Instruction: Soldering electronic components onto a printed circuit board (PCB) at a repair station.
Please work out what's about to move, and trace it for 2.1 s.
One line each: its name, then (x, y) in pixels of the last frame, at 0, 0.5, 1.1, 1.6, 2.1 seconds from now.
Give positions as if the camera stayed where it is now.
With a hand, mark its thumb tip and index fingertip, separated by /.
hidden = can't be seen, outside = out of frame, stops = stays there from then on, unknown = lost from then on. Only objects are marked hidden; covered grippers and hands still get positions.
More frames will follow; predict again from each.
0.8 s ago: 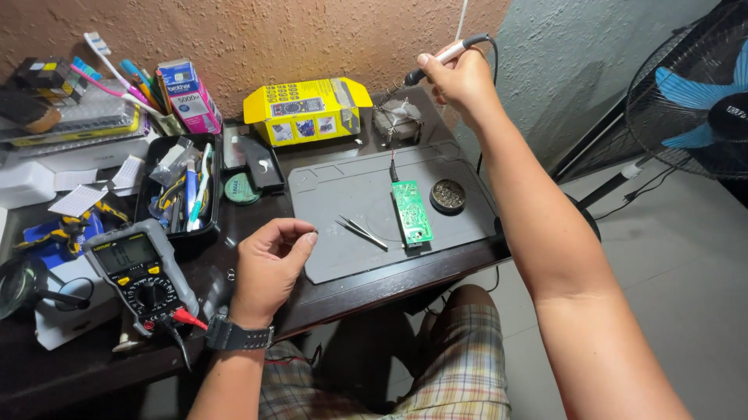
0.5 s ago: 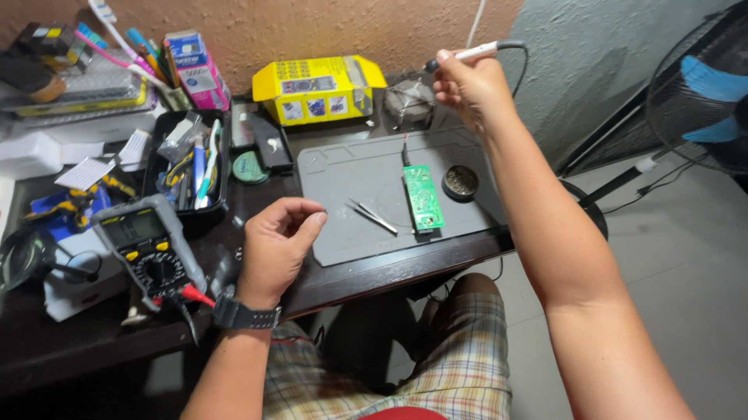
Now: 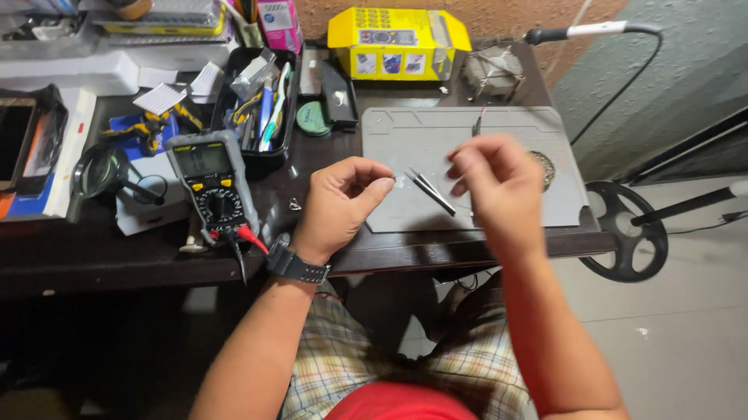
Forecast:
metal tweezers: (434, 194) (434, 194) (434, 194) (434, 194) (409, 163)
left hand: (391, 181)/(391, 171) (390, 185)/(393, 175) (392, 189)/(394, 180) (381, 179)/(383, 172) (365, 165)/(362, 157)
right hand: (462, 150)/(457, 153) (413, 180)/(404, 177) (406, 181)/(400, 185) (437, 160)/(431, 155) (413, 167)/(405, 160)

